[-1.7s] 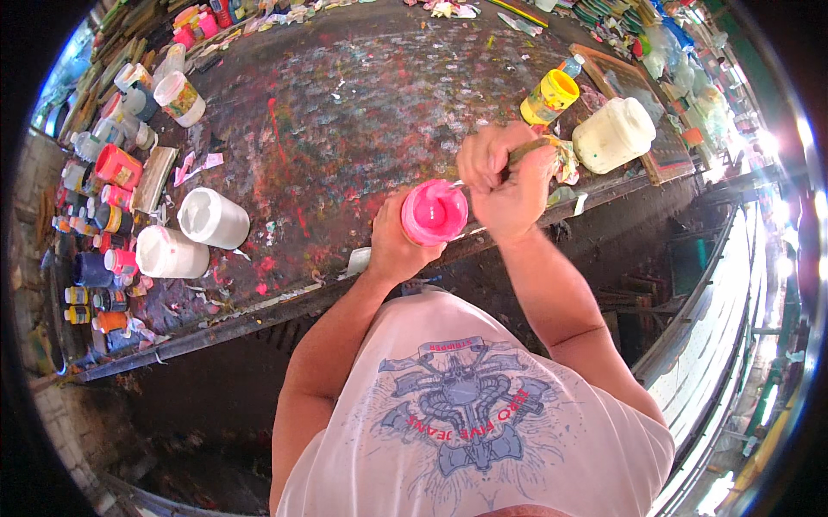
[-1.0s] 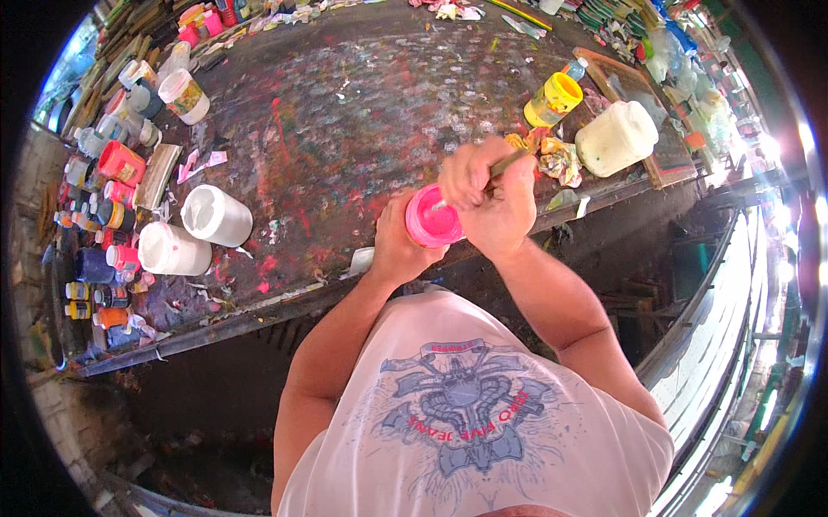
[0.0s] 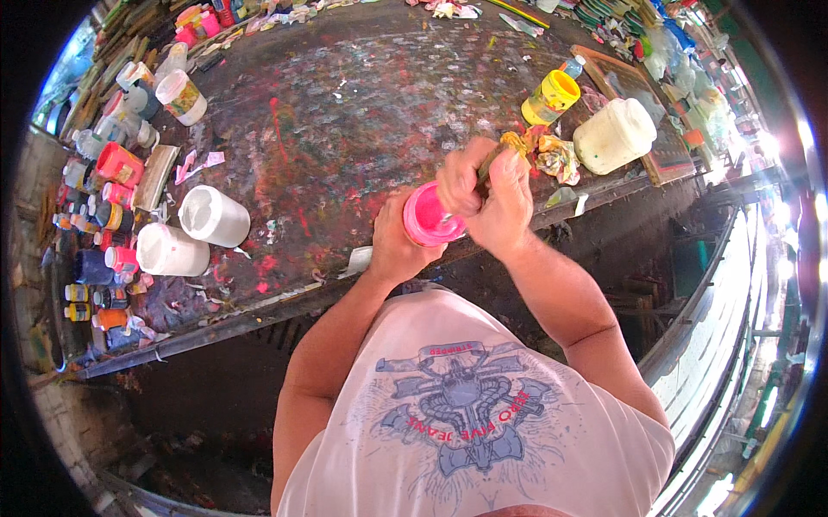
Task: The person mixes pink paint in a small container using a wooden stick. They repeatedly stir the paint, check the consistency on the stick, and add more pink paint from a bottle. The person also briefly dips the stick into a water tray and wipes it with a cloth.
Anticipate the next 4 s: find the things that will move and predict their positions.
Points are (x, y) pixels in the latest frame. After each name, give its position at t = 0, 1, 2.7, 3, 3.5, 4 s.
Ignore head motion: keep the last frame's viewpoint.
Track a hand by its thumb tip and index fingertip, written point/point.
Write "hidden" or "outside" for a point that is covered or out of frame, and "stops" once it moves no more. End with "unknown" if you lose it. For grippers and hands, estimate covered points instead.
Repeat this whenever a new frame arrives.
wooden stirring stick: (479, 181) (489, 181) (510, 178) (500, 180) (514, 170) (508, 165)
right hand: (520, 149)/(474, 183) (526, 155)/(478, 186) (612, 121)/(566, 143) (565, 141)/(512, 162) (632, 126)/(589, 143) (594, 143)/(519, 149)

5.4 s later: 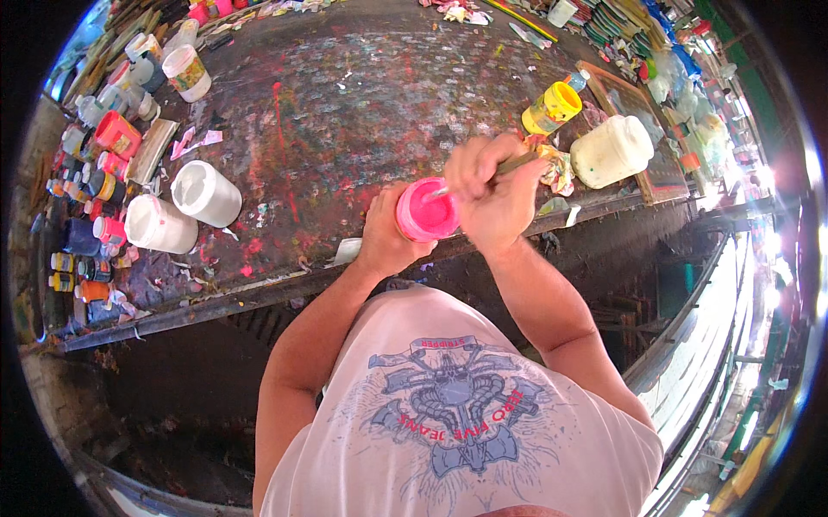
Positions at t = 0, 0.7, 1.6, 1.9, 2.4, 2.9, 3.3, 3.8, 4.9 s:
wooden stirring stick: (481, 176) (476, 176) (494, 166) (494, 163) (476, 181) (498, 160) (485, 171) (484, 171) (498, 158)
right hand: (549, 164)/(477, 178) (533, 155)/(466, 190) (548, 152)/(478, 172) (555, 147)/(484, 169) (536, 155)/(471, 192) (558, 146)/(488, 167) (548, 154)/(478, 182) (527, 145)/(470, 183) (565, 139)/(491, 172)

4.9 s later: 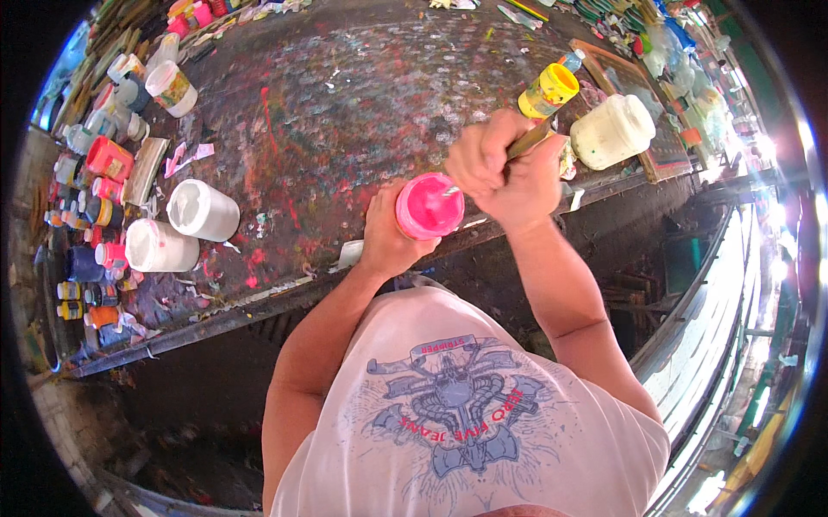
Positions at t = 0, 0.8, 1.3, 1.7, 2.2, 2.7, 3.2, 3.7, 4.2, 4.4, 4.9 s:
wooden stirring stick: (499, 158) (538, 169) (523, 172) (517, 167) (502, 166) (512, 156) (476, 194) (501, 157) (478, 187) (502, 169) (489, 157)
right hand: (569, 135)/(493, 172) (679, 111)/(647, 136) (656, 127)/(605, 150) (645, 115)/(588, 134) (620, 151)/(534, 151) (584, 151)/(502, 165) (536, 176)/(463, 200) (557, 139)/(487, 175) (539, 175)/(467, 203) (564, 140)/(494, 191) (515, 139)/(470, 162)

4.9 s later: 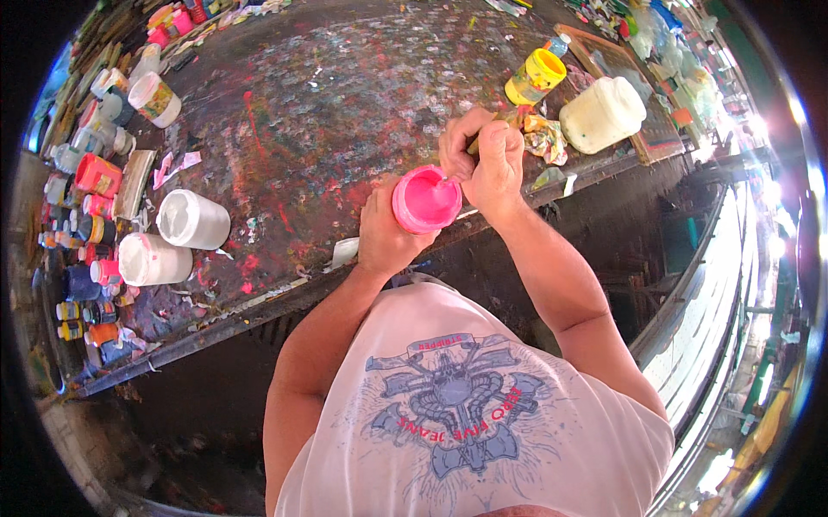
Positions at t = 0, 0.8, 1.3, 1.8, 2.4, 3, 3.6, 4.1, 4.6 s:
pink paint mixing jar: (426, 200) (426, 199) (425, 200) (420, 199) (422, 201) (398, 161) stops
wooden stirring stick: (475, 146) (551, 154) (491, 161) (510, 153) (521, 143) (447, 102) (452, 110) stops
left hand: (437, 224)/(411, 179) (433, 229)/(413, 178) (432, 230)/(410, 179) (430, 228)/(399, 178) (428, 225)/(404, 177) (415, 187)/(377, 146) (392, 212)/(352, 179) (266, 296)/(239, 293) (149, 288)/(119, 305)
right hand: (500, 127)/(456, 153) (688, 106)/(652, 125) (579, 105)/(524, 143) (609, 125)/(544, 140) (652, 87)/(606, 99) (540, 98)/(561, 72) (736, 384)/(743, 346) (706, 352)/(712, 329) (276, 339)/(260, 333)

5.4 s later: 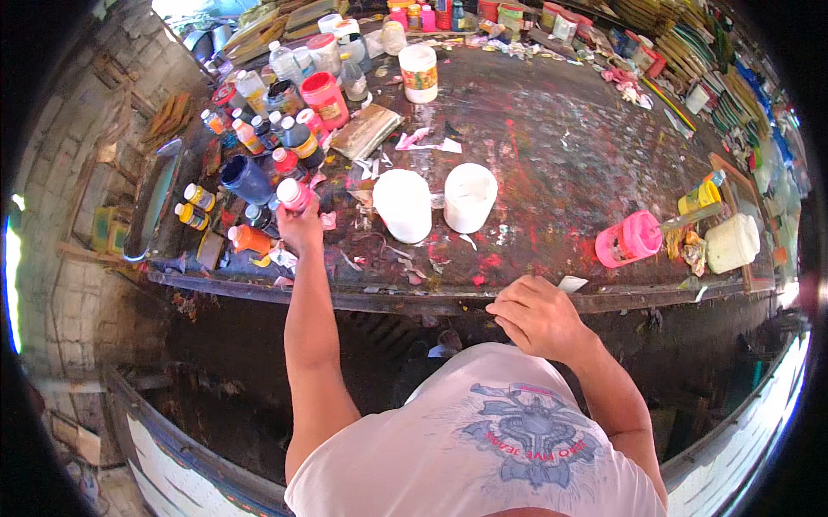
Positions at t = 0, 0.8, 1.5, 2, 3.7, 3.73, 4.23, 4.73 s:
small pink paint bottle with dark label: (296, 198) (534, 272) (632, 275) (625, 249) (630, 223) stops
white bottle cap: (287, 190) (565, 264) (684, 270) (716, 268) (716, 271) (716, 271) (712, 266) (707, 266)
left hand: (314, 196)/(291, 196) (539, 285)/(526, 255) (621, 285)/(620, 251) (608, 257)/(614, 225) (601, 233)/(628, 202) (601, 234)/(629, 202) (605, 228)/(634, 198) (612, 233)/(628, 199)
right hand: (499, 321)/(495, 312) (546, 295)/(564, 272) (653, 280)/(667, 265) (697, 282)/(713, 267) (706, 284)/(715, 276) (706, 284)/(715, 276) (703, 280)/(713, 273) (698, 280)/(708, 272)

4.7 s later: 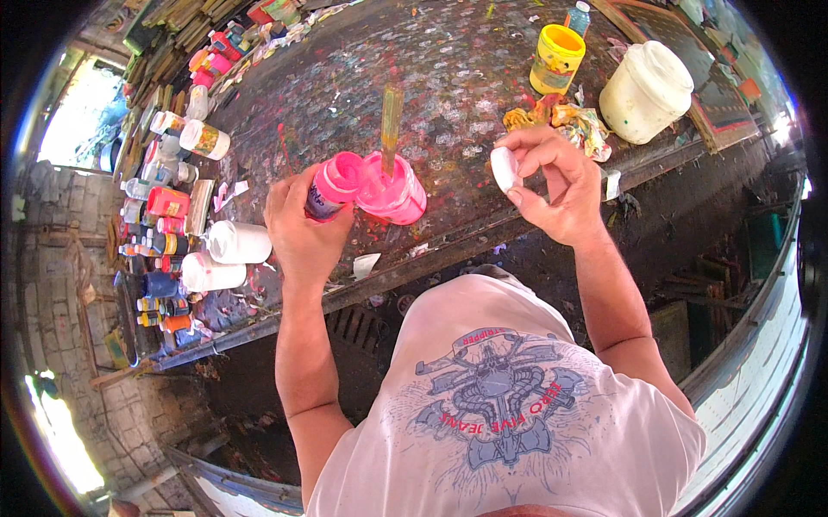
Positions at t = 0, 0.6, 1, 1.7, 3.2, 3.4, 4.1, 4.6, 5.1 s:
pink paint mixing jar: (392, 189) (392, 189) (392, 189) (392, 189) (392, 189) (392, 189) (387, 197) (374, 232) (378, 233)
wooden stirring stick: (391, 129) (391, 129) (391, 129) (391, 129) (391, 129) (387, 145) (370, 154) (328, 212) (331, 216)
small pink paint bottle with dark label: (333, 186) (339, 219) (310, 261) (241, 318) (173, 285) stops
white bottle cap: (503, 169) (354, 201) (303, 255) (229, 309) (162, 285) stops
left hand: (339, 206)/(319, 166) (362, 234)/(331, 196) (317, 274)/(283, 247) (249, 312)/(221, 310) (206, 314)/(173, 319) (322, 270)/(270, 244) (423, 212)/(383, 175) (419, 244)/(382, 203) (417, 244)/(382, 202)
right hand: (507, 195)/(520, 173) (365, 219)/(350, 193) (313, 270)/(282, 248) (239, 333)/(205, 308) (493, 93)/(515, 65) (425, 85)/(405, 74) (395, 110)/(375, 149) (337, 182)/(336, 217) (337, 189)/(340, 217)

